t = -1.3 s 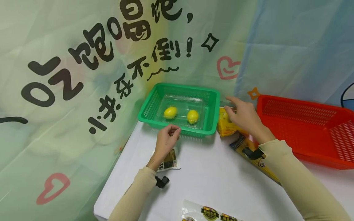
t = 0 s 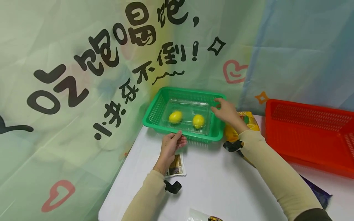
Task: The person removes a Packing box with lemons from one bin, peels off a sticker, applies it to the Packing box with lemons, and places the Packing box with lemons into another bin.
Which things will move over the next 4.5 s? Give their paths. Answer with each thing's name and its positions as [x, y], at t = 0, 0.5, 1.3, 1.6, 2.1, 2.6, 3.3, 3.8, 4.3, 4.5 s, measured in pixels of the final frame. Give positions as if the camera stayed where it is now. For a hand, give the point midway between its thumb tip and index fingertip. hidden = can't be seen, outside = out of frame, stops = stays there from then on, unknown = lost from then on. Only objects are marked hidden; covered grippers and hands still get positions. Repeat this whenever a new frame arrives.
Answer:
clear plastic box with two lemons: [188, 116] [188, 116] [188, 116] [188, 116] [186, 116] [187, 116] [188, 111] [196, 108] [204, 108] [208, 112]
right hand: [216, 103] [211, 105] [209, 105] [209, 106] [209, 105] [210, 104] [213, 100] [223, 96] [234, 96] [239, 98]

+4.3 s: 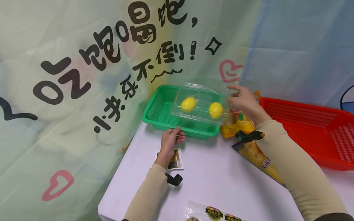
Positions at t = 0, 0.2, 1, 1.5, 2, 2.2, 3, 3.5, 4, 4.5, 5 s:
clear plastic box with two lemons: [202, 104] [206, 107] [230, 115] [234, 124] [235, 142] [233, 150] [231, 167] [230, 171] [231, 172] stops
right hand: [230, 94] [235, 96] [261, 103] [266, 111] [265, 128] [264, 135] [259, 152] [258, 157] [259, 159] stops

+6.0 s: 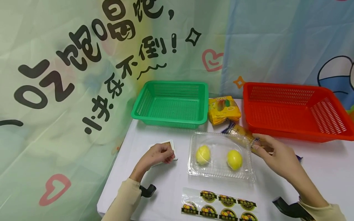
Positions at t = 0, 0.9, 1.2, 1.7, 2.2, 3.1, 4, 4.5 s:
sheet of round stickers: [219, 206] [219, 206] [219, 206] [219, 206] [220, 206] [217, 201] [210, 205] [208, 206]
round black and yellow sticker: [209, 196] [209, 196] [209, 196] [209, 196] [209, 196] [207, 189] [206, 189] [203, 185]
left hand: [178, 154] [182, 182] [184, 188] [186, 190] [188, 191] [187, 179] [186, 174] [185, 174]
right hand: [255, 140] [235, 163] [232, 175] [225, 186] [218, 190] [211, 187] [202, 188] [207, 185]

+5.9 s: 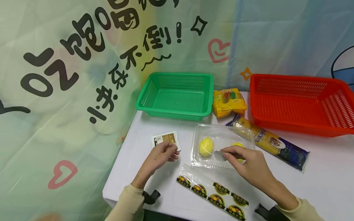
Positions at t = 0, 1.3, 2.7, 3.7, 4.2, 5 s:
round black and yellow sticker: [219, 152] [215, 144] [222, 138] [224, 142] stops
left hand: [181, 148] [216, 142] [219, 138] [219, 141] stops
right hand: [227, 153] [220, 147] [231, 137] [234, 142] stops

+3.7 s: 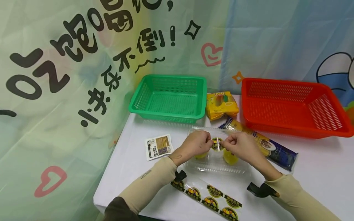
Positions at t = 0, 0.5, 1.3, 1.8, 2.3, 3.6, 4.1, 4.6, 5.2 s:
left hand: [213, 143] [213, 143] [213, 143] [211, 140] [220, 148] [211, 141] [199, 132] [195, 134] [196, 137]
right hand: [227, 144] [226, 145] [226, 146] [227, 144] [223, 149] [231, 147] [251, 134] [270, 130] [277, 129]

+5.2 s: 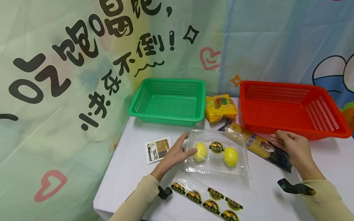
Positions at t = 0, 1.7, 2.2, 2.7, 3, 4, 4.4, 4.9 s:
clear plastic box with two lemons: [217, 153] [226, 138] [240, 120] [245, 111] [251, 105] [273, 101] [278, 101] [288, 103]
round black and yellow sticker: [216, 147] [224, 132] [236, 114] [244, 104] [249, 98] [271, 94] [277, 94] [286, 96]
left hand: [196, 139] [199, 128] [210, 110] [217, 101] [224, 95] [246, 89] [252, 89] [262, 91]
right hand: [276, 130] [284, 127] unknown

